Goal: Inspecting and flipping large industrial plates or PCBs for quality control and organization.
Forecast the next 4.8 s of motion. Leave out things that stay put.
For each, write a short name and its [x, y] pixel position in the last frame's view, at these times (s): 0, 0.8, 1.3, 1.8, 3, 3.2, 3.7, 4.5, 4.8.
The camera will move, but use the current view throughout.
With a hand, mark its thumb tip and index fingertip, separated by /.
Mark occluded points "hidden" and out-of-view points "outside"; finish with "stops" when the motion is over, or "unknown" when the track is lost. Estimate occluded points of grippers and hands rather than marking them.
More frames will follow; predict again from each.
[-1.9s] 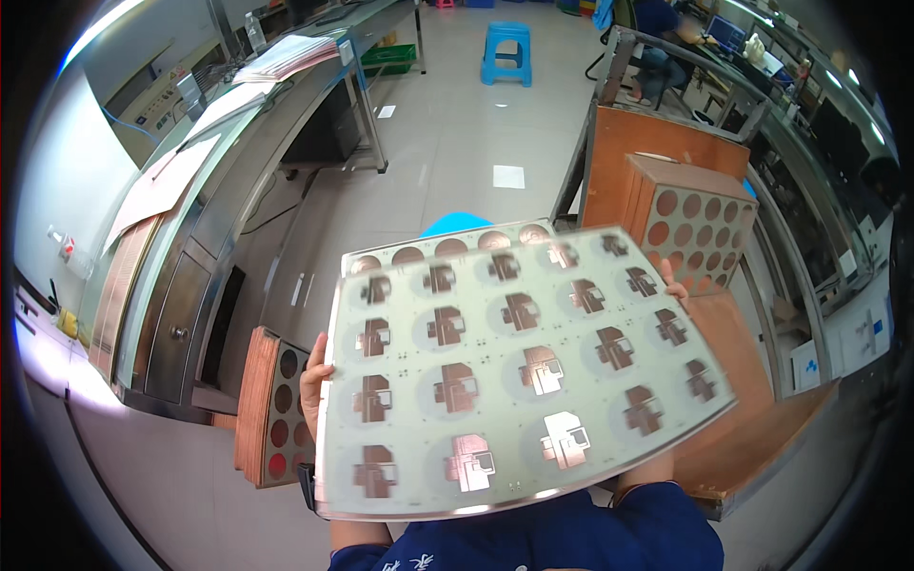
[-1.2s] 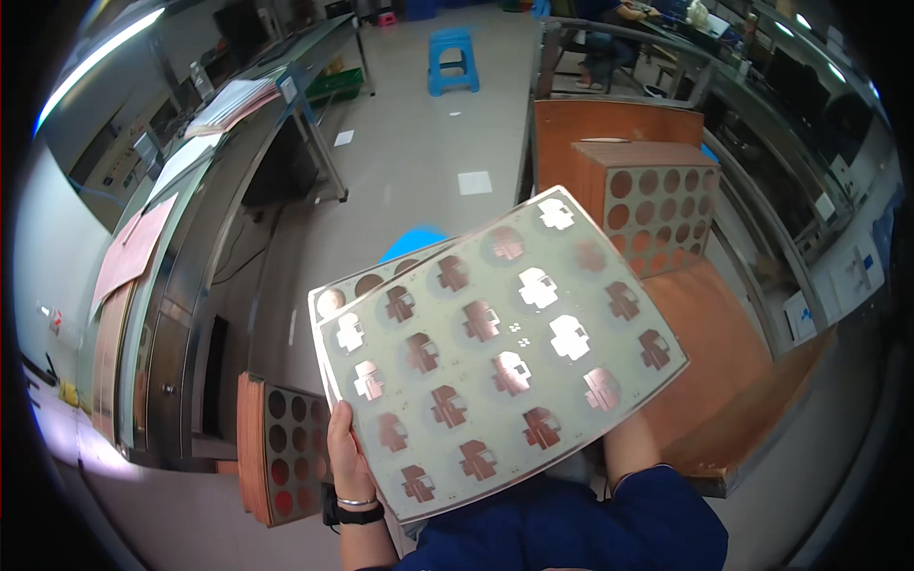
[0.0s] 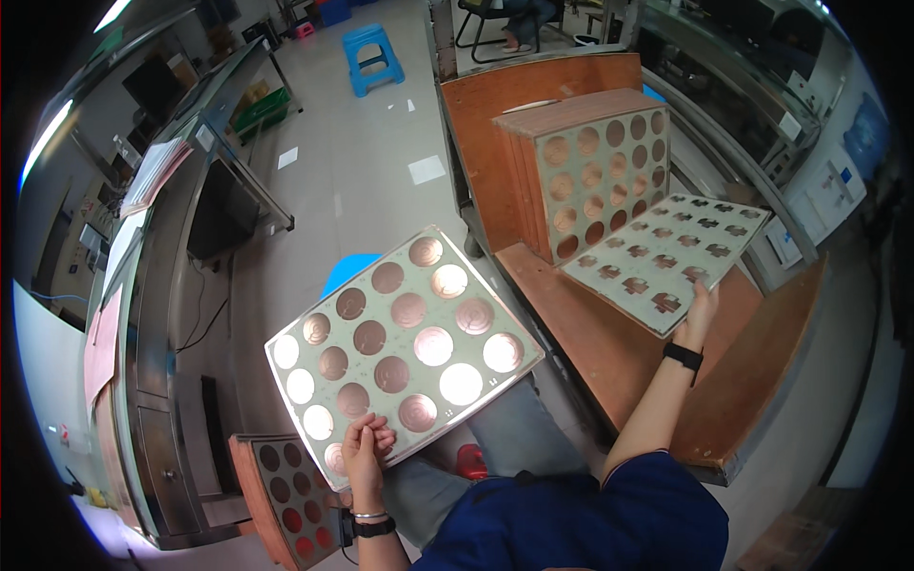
green circuit board panel with copper pads: [665, 257] [604, 172] [589, 194] stops
green circuit board panel with copper pads: [400, 350] [400, 350] [400, 350] [393, 351] [422, 364] [409, 358] [420, 386] [370, 326] [387, 346]
left hand: [365, 427]/[371, 418] [363, 435]/[370, 425] [339, 437]/[344, 426] [316, 443]/[314, 434] [285, 467]/[294, 466] [273, 474]/[282, 472] [265, 458]/[255, 437] [344, 439]/[337, 411] [326, 453]/[327, 428]
right hand: [694, 278]/[703, 261] [545, 213]/[569, 182] [524, 285]/[519, 267] [501, 334]/[491, 308] [565, 295]/[546, 292] [581, 283]/[565, 268] [587, 274]/[551, 262] [529, 333]/[505, 316] [563, 316]/[537, 301]

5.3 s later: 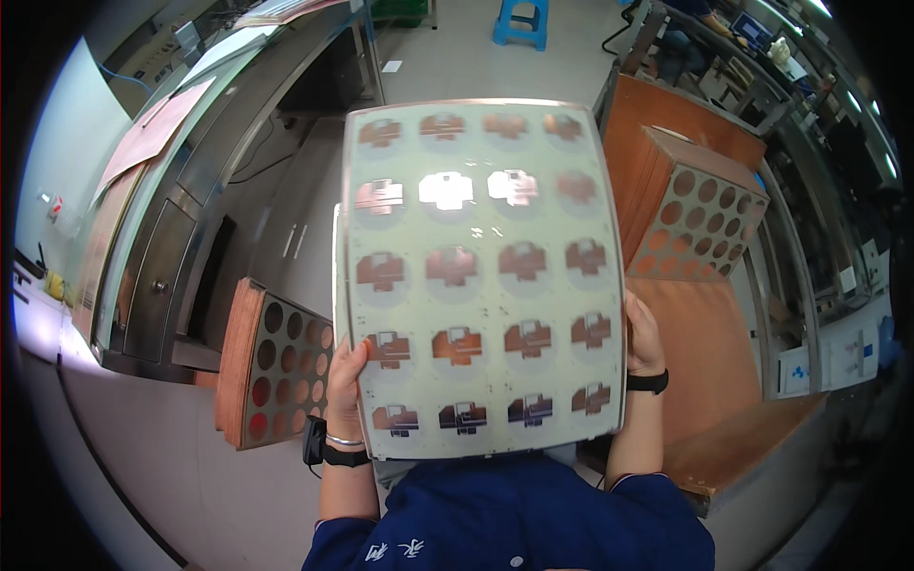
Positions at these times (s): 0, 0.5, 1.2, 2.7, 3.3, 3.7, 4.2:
green circuit board panel with copper pads: [483, 274] [505, 201] [499, 251] [546, 311] [528, 312] [504, 264] [623, 214]
left hand: [357, 343]/[374, 316] [359, 349]/[387, 316] [333, 347]/[341, 326] [334, 338]/[334, 323] [358, 340]/[363, 316] [362, 313]/[365, 291] [447, 316]/[454, 290]
right hand: [629, 297]/[599, 283] [601, 293]/[585, 266] [682, 304]/[672, 273] [668, 302]/[648, 284] [663, 313]/[641, 294] [643, 317]/[612, 292] [679, 322]/[684, 289]

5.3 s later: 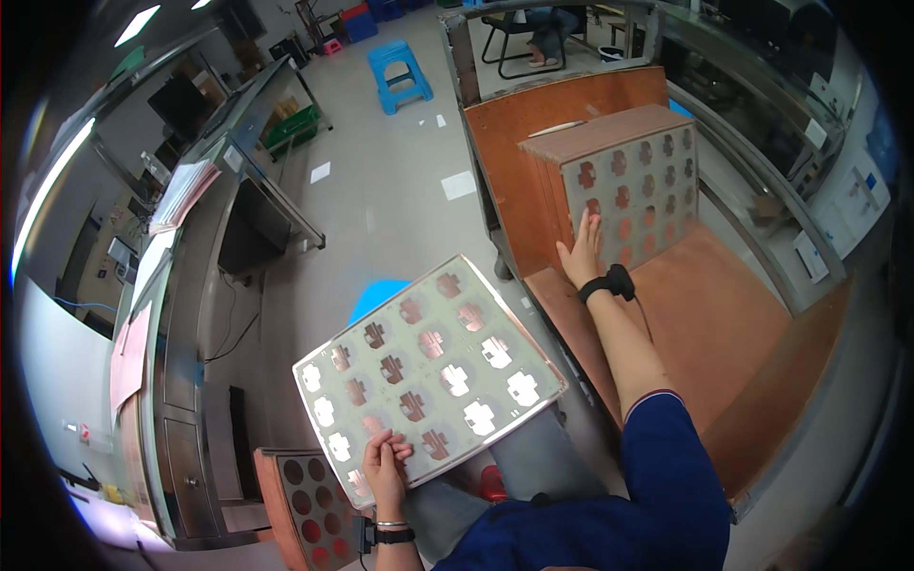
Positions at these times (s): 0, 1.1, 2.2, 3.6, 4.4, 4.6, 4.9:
green circuit board panel with copper pads: [426, 374] [421, 377] [447, 369] [441, 393] [441, 393] [441, 393] [438, 385]
left hand: [384, 443]/[388, 432] [352, 481]/[352, 470] [294, 487]/[296, 456] [357, 456]/[369, 442] [357, 458]/[367, 442] [357, 459]/[366, 441] [362, 464]/[369, 444]
right hand: [567, 242]/[587, 211] [531, 364]/[526, 335] [597, 337]/[570, 331] [566, 370]/[550, 367] [563, 371]/[549, 355] [567, 373]/[553, 355] [562, 379]/[549, 357]

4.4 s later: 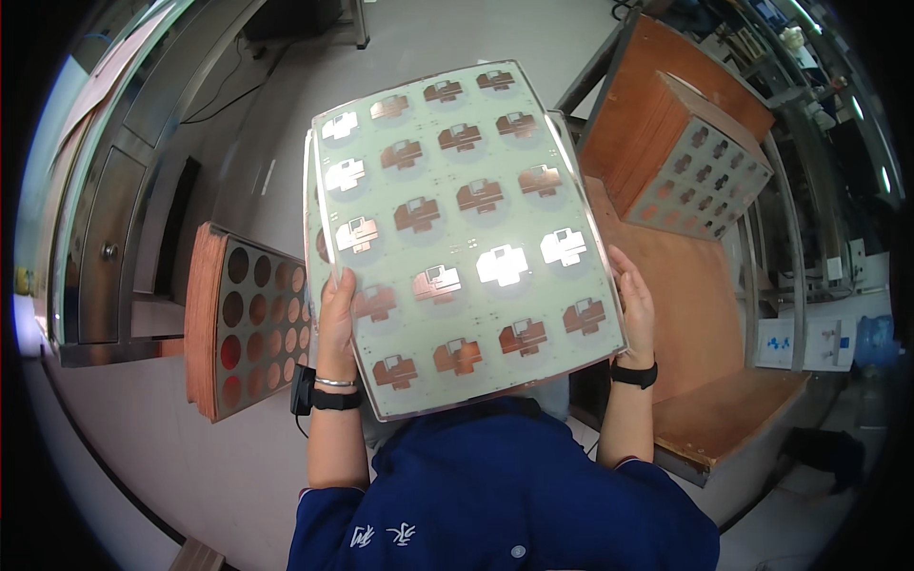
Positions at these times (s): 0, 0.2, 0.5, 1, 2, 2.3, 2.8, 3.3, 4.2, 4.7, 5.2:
green circuit board panel with copper pads: [460, 236] [461, 235] [460, 226] [474, 213] [558, 313] [542, 251] [505, 219] [506, 213] [503, 168] [495, 135] [573, 135]
left hand: [347, 269]/[361, 254] [346, 270]/[362, 253] [351, 279]/[363, 259] [360, 292]/[368, 263] [329, 232]/[325, 216] [350, 245]/[360, 210] [337, 247]/[342, 211] [324, 252]/[325, 214] [328, 277]/[316, 226] [326, 276]/[315, 229] [311, 242]/[309, 206]
right hand: [625, 272]/[610, 251] [626, 276]/[614, 253] [621, 278]/[612, 253] [621, 267]/[605, 271] [701, 224]/[702, 198] [684, 217]/[674, 186] [663, 243]/[628, 225] [654, 264]/[628, 243] [634, 269]/[618, 250] [639, 275]/[620, 257] [643, 283]/[637, 250]

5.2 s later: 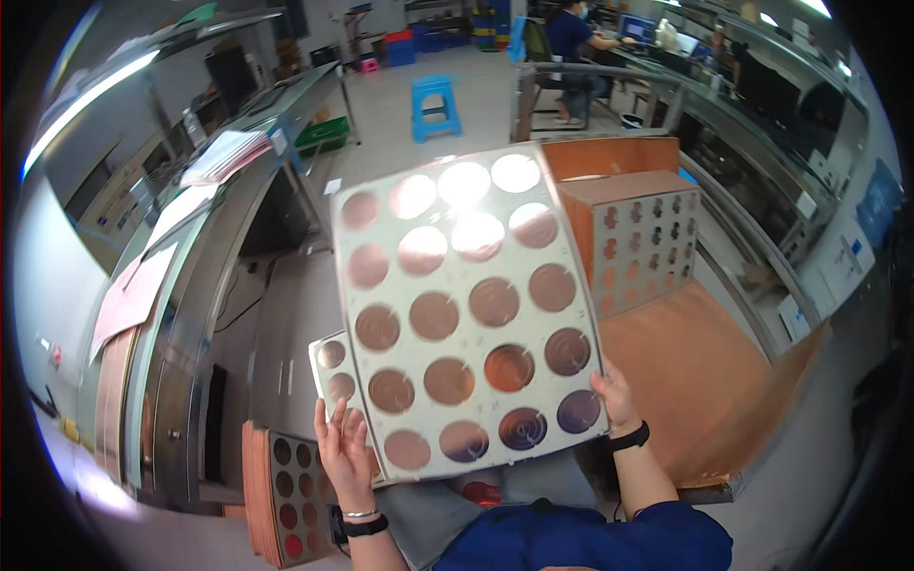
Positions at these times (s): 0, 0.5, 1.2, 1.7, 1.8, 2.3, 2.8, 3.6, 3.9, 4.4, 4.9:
green circuit board panel with copper pads: [464, 307] [694, 285] [658, 260] [635, 249] stops
green circuit board panel with copper pads: [333, 371] [333, 371] [333, 371] [431, 375] [429, 376] [431, 376] [423, 373] [432, 341] [427, 364] [451, 393] [447, 392]
left hand: [329, 426]/[322, 402] [380, 430]/[387, 421] [373, 436]/[380, 426] [360, 443]/[364, 431] [343, 452]/[345, 440] [344, 470]/[344, 460] [334, 471]/[330, 457] [353, 448]/[355, 418] [373, 436]/[371, 415] [371, 433]/[376, 423] [369, 437]/[375, 426]
right hand: [593, 374]/[582, 350] [713, 339]/[720, 322] [629, 282]/[630, 268] [560, 361]/[554, 343] [556, 369]/[549, 351] [548, 374]/[542, 354] [564, 355]/[558, 340] [582, 364]/[564, 358] [594, 357]/[574, 349] [580, 360]/[570, 352] [576, 367]/[566, 357]

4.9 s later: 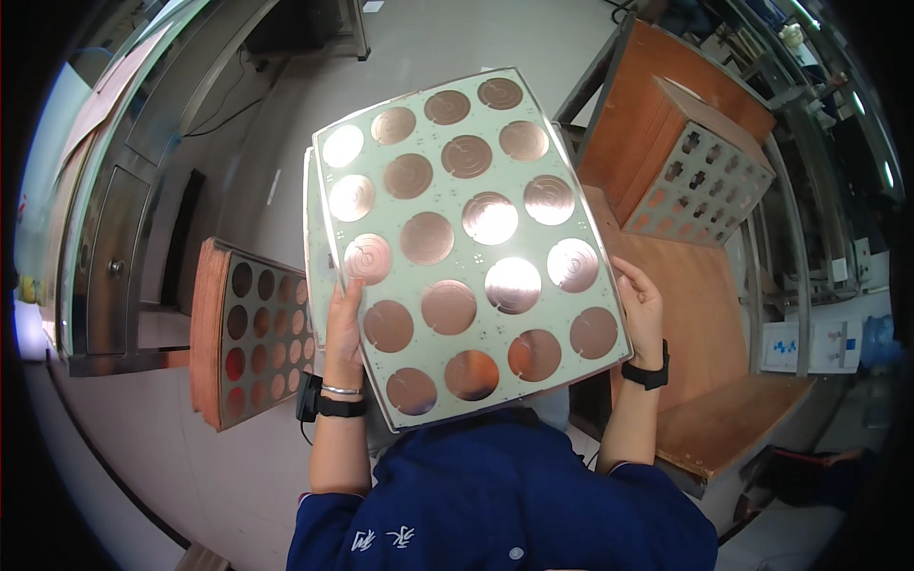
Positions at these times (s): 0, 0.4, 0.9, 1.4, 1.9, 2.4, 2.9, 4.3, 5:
green circuit board panel with copper pads: [464, 246] [467, 230] [488, 221] [515, 285] [490, 237] [495, 177] [497, 214] [518, 290] [511, 254]
left hand: [353, 279]/[362, 264] [358, 291]/[366, 271] [335, 277]/[352, 260] [315, 265]/[313, 255] [337, 255]/[326, 229] [330, 308]/[363, 268] [322, 285]/[331, 261] [296, 300]/[290, 277] [343, 293]/[353, 266]
right hand: [621, 276]/[612, 259] [616, 284]/[596, 288] [638, 256]/[626, 241] [686, 227]/[690, 205] [658, 226]/[634, 200] [635, 232]/[622, 209] [705, 270]/[692, 245] [698, 254]/[685, 232] [671, 284]/[657, 260]

